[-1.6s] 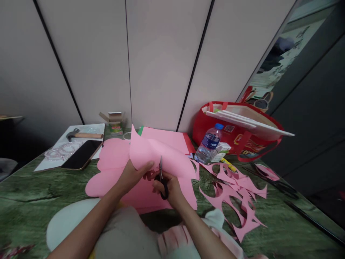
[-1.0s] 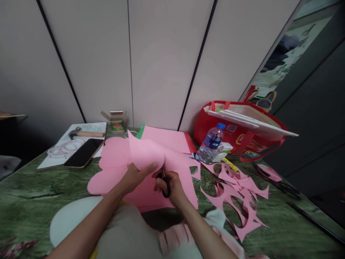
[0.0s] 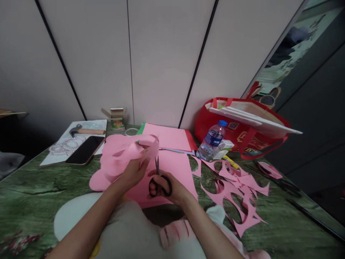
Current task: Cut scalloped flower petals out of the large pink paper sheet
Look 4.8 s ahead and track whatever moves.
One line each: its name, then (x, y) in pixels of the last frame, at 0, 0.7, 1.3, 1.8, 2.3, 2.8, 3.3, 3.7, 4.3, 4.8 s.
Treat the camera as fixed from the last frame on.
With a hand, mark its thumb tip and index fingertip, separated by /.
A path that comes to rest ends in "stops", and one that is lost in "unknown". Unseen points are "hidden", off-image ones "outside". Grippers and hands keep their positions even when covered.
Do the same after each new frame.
black-handled scissors: (158, 176) (160, 173) (163, 171) stops
pink paper sheet with curved edges: (141, 151) (152, 150) (156, 152) (155, 152) (154, 153) (154, 152) stops
left hand: (151, 160)/(147, 169) (148, 155)/(146, 158) (152, 161)/(150, 161) (152, 163)/(151, 158) (152, 163)/(150, 159) (152, 163)/(149, 159) (151, 162)/(149, 161) stops
right hand: (154, 176)/(149, 176) (151, 178)/(151, 175) (155, 173)/(155, 175) (155, 175)/(156, 176) (155, 174)/(157, 176) (155, 174)/(157, 176) (155, 175)/(157, 175) (156, 174)/(158, 176) stops

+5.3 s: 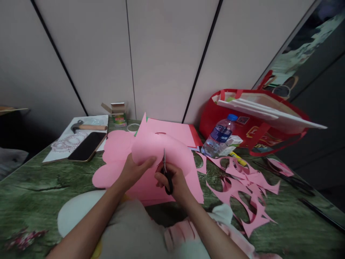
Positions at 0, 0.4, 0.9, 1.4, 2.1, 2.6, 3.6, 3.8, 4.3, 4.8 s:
left hand: (156, 158)/(153, 160) (155, 158)/(152, 157) (157, 160)/(153, 158) (157, 160)/(153, 160) (155, 159)/(152, 158) (154, 157)/(151, 157) (152, 154)/(151, 155) (157, 158)/(152, 163) (158, 161)/(154, 166) (157, 159)/(152, 167)

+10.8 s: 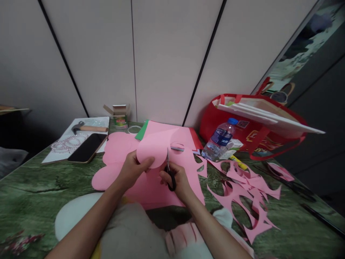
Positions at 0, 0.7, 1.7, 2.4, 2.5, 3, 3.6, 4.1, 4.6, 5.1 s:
left hand: (154, 158)/(149, 164) (157, 160)/(152, 166) (159, 162)/(155, 168) (159, 162)/(155, 167) (160, 162)/(156, 167) (160, 162)/(156, 168) (160, 163)/(156, 168) (160, 162)/(156, 168) (158, 161)/(154, 165) (157, 160)/(153, 157)

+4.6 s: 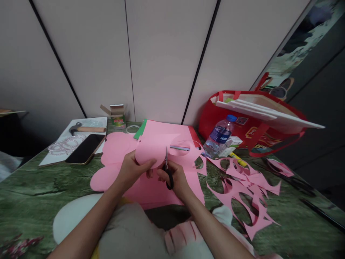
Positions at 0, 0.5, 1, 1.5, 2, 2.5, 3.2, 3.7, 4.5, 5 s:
left hand: (156, 161)/(152, 165) (155, 160)/(150, 157) (153, 158)/(150, 155) (152, 156)/(150, 152) (152, 155)/(149, 150) (153, 154)/(152, 166) (157, 160)/(151, 174) (157, 160)/(152, 174) (155, 159)/(149, 174) (154, 159)/(149, 172)

